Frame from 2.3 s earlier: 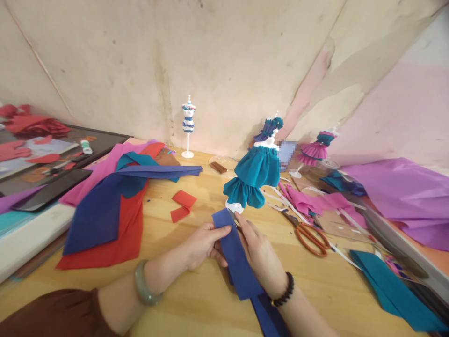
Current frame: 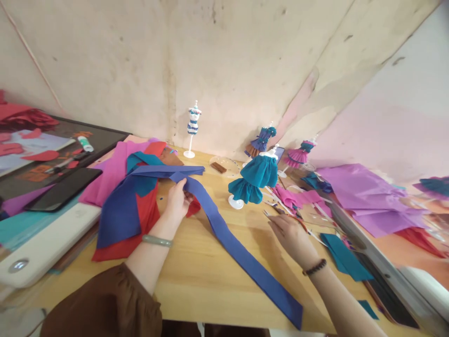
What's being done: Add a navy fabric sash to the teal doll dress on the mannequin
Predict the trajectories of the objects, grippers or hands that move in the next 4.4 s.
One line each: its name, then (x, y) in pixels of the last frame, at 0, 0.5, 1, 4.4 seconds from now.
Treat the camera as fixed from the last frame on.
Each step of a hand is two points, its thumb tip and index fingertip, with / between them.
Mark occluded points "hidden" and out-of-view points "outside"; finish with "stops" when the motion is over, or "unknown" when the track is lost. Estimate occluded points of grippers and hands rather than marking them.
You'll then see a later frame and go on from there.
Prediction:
navy fabric strip: (232, 243) (233, 243) (244, 226) (215, 222)
black thread snips: (272, 218) (278, 225) stops
white charging cable: hidden outside outside (88, 242)
left hand: (188, 179)/(187, 181) (178, 178)/(181, 176) (189, 184)/(189, 185) (220, 214)/(221, 216)
right hand: (269, 225)/(265, 223) (273, 273)/(274, 278) (285, 251)/(284, 257) (85, 278)/(71, 295)

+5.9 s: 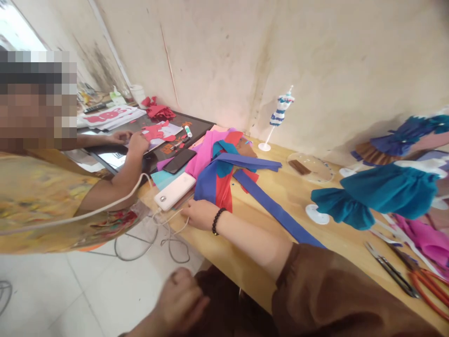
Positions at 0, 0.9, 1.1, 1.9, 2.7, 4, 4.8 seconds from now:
navy fabric strip: (279, 213) (279, 213) (279, 213) (306, 238) (299, 222) (341, 246) (305, 232)
white charging cable: (168, 229) (218, 167) (203, 134) (201, 153) stops
left hand: (191, 286)/(191, 281) (187, 157)/(193, 154) (189, 141)/(195, 134) (292, 212)/(296, 206) (276, 201)/(283, 193) (270, 198)/(279, 198) (253, 186)/(266, 177)
right hand: (187, 219)/(185, 218) (244, 224)/(237, 212) (278, 236)/(269, 225) (369, 286)/(359, 273) (390, 283)/(376, 276) unknown

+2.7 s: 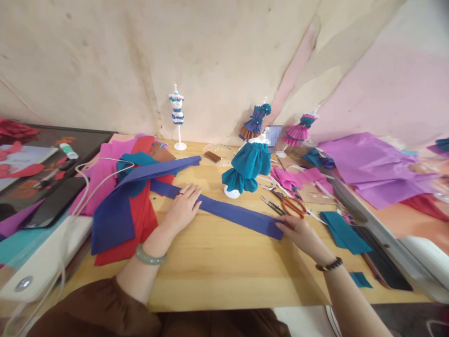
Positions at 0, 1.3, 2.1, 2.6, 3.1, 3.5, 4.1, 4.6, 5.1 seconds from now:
navy fabric strip: (224, 210) (249, 213) (230, 216) (223, 214) (223, 213) (204, 212) (208, 207) (208, 207) (248, 206)
left hand: (200, 202)/(204, 192) (195, 201)/(203, 197) (175, 197)/(185, 182) (197, 203)/(208, 195) (219, 221)/(220, 205) (210, 215)/(216, 209) (206, 206)/(208, 189) (186, 190)/(185, 174) (186, 188)/(183, 175)

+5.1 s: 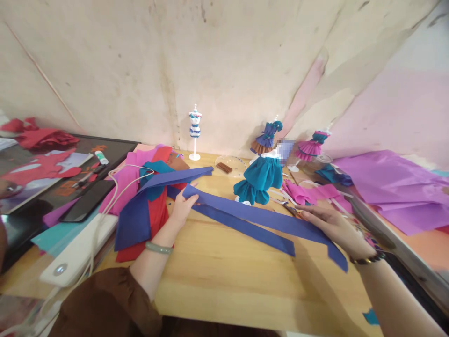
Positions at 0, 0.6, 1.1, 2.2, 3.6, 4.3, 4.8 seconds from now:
navy fabric strip: (260, 216) (254, 221) (253, 226) (267, 231) (271, 233) (267, 233) (266, 233)
left hand: (200, 195)/(197, 183) (206, 199)/(202, 189) (207, 203)/(204, 192) (217, 210)/(217, 199) (211, 203)/(210, 195) (204, 198)/(201, 190) (204, 197)/(201, 190)
right hand: (301, 212)/(293, 209) (309, 227)/(303, 224) (300, 224)/(295, 222) (224, 211)/(219, 202) (222, 213)/(217, 204) (222, 213)/(218, 204) (226, 210)/(221, 204)

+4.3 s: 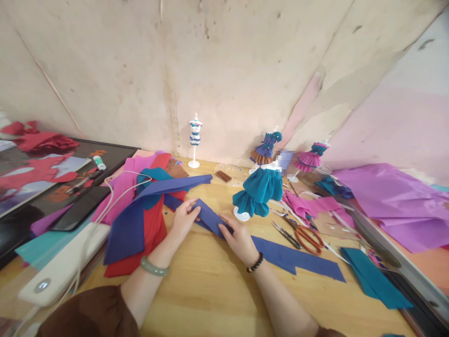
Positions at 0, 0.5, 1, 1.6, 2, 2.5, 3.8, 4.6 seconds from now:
navy fabric strip: (267, 248) (266, 248) (265, 248) (263, 247) (243, 242) (237, 263) (254, 268) (246, 250)
mannequin with teal dress: (260, 189) (260, 189) (260, 189) (260, 189) (260, 189) (260, 189) (238, 177) (237, 176)
left hand: (202, 208)/(200, 199) (202, 207)/(199, 199) (202, 207)/(199, 199) (200, 207)/(198, 199) (202, 207)/(199, 199) (200, 208)/(198, 200) (197, 205)/(195, 197) (191, 203)/(186, 193)
right hand: (221, 225)/(216, 215) (225, 222)/(220, 216) (220, 226)/(212, 219) (223, 224)/(216, 219) (243, 212)/(239, 211) (235, 221)/(229, 224) (239, 145)/(254, 152) (234, 145)/(251, 149)

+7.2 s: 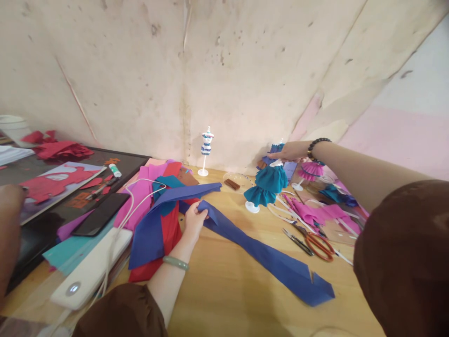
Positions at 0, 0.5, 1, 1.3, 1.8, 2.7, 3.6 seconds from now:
navy fabric strip: (261, 256) (262, 255) (261, 254) (262, 254) (262, 254) (265, 256) (274, 257)
mannequin with teal dress: (269, 183) (266, 183) (265, 182) (262, 181) (252, 184) (255, 185) (256, 186)
left hand: (208, 211)/(204, 201) (209, 211)/(205, 202) (209, 210)/(205, 202) (208, 210)/(204, 202) (207, 210)/(204, 202) (208, 209)/(202, 198) (259, 191)/(251, 197)
right hand: (264, 159)/(286, 160) (268, 160)/(286, 163) (274, 159)/(279, 161) (269, 159)/(275, 160) (261, 159)/(265, 160) (264, 160)/(262, 159) (267, 162)/(270, 167)

